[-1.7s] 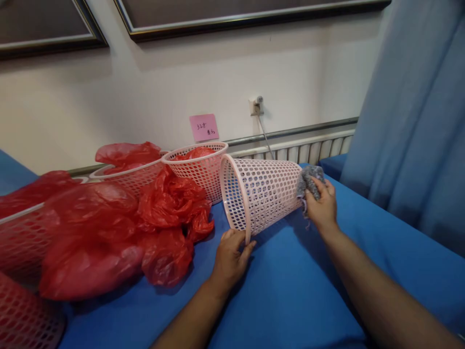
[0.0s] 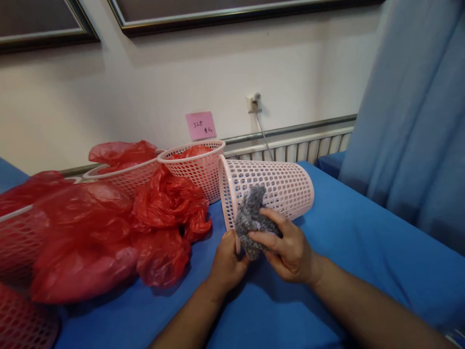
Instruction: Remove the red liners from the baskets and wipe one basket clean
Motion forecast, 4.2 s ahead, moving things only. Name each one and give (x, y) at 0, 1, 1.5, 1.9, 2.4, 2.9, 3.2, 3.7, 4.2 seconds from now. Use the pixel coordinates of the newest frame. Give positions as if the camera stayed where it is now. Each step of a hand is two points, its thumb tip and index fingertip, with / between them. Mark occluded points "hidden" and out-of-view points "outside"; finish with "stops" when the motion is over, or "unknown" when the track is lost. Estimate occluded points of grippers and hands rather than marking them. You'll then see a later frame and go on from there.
gray cleaning cloth: (253, 223) (304, 184) (258, 221) (308, 185) (293, 188) (252, 230) (297, 187) (276, 198) (259, 225)
right hand: (266, 249)/(249, 238) (305, 193)/(303, 180) (270, 247)/(255, 235) (305, 191)/(303, 181) (298, 200)/(295, 186) (269, 255)/(249, 245) (300, 195)/(298, 183) (285, 214)/(277, 198) (271, 252)/(255, 236)

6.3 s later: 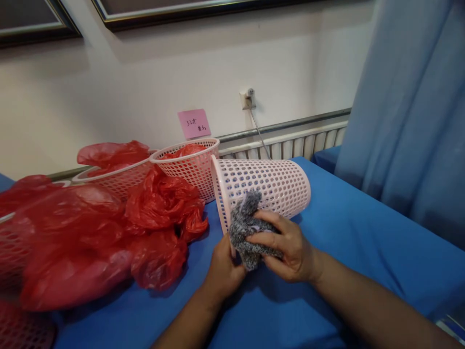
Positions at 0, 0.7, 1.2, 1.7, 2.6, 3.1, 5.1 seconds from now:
empty pink mesh basket: (259, 194) (250, 192) (244, 195) (243, 196) (243, 198) (243, 198) (245, 194)
gray cleaning cloth: (248, 230) (254, 223) (280, 188) (304, 185) (275, 193) (299, 188) (296, 185)
left hand: (251, 253)/(248, 238) (250, 251)/(249, 252) (249, 249)/(250, 249) unknown
right hand: (266, 258)/(246, 246) (267, 245)/(252, 229) (286, 204)/(281, 189) (303, 187)/(303, 175) (282, 210)/(277, 193) (299, 188)/(298, 177) (297, 189)/(297, 176)

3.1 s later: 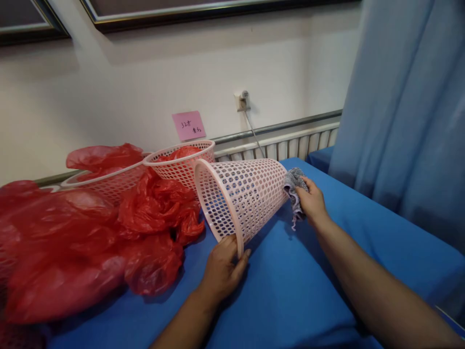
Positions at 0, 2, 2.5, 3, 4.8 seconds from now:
empty pink mesh basket: (240, 199) (241, 195) (245, 193) (253, 191) hidden
gray cleaning cloth: (295, 188) (292, 185) (290, 185) (244, 229) (252, 226)
left hand: (249, 252)/(252, 244) (246, 246)/(246, 245) (243, 249)/(245, 252) (238, 243)/(234, 227) unknown
right hand: (295, 188)/(293, 177) (293, 189)/(293, 176) (292, 191)/(290, 178) (262, 248)/(243, 235) (270, 252)/(251, 238)

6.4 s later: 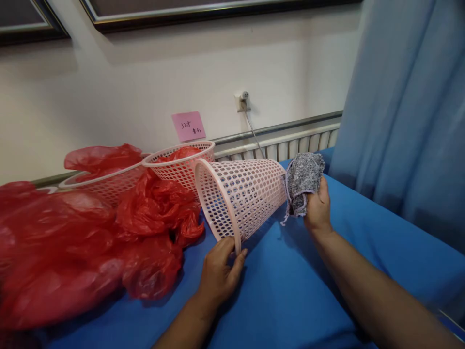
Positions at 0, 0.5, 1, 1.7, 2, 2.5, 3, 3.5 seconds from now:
gray cleaning cloth: (304, 180) (270, 186) (279, 182) (248, 214) (294, 183) (293, 182) (251, 214) (251, 215)
left hand: (245, 250)/(246, 249) (251, 253)/(252, 252) (251, 254)/(253, 252) (246, 246)/(248, 244) (252, 253)/(252, 256) (243, 254)/(250, 256) (247, 251)/(250, 248) (244, 253)/(248, 255)
right hand: (307, 184)/(311, 169) (261, 211)/(276, 183) (282, 200)/(276, 184) (269, 229)/(252, 217) (292, 191)/(290, 177) (292, 192)/(288, 179) (268, 235)/(251, 223) (268, 233)/(252, 219)

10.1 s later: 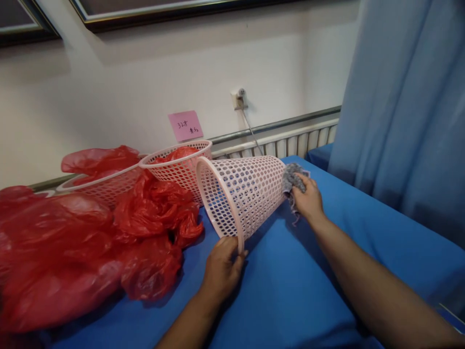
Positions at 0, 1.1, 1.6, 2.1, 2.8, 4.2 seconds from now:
gray cleaning cloth: (294, 181) (266, 194) (296, 182) (246, 226) (248, 213) (251, 212)
left hand: (245, 250)/(247, 251) (247, 259)/(250, 261) (236, 263)/(243, 263) (242, 248)/(244, 241) (247, 253)/(249, 252) (243, 244)/(245, 233)
right hand: (291, 189)/(289, 176) (276, 214)/(264, 198) (294, 185)/(293, 174) (266, 245)/(245, 240) (264, 235)/(247, 223) (269, 227)/(252, 215)

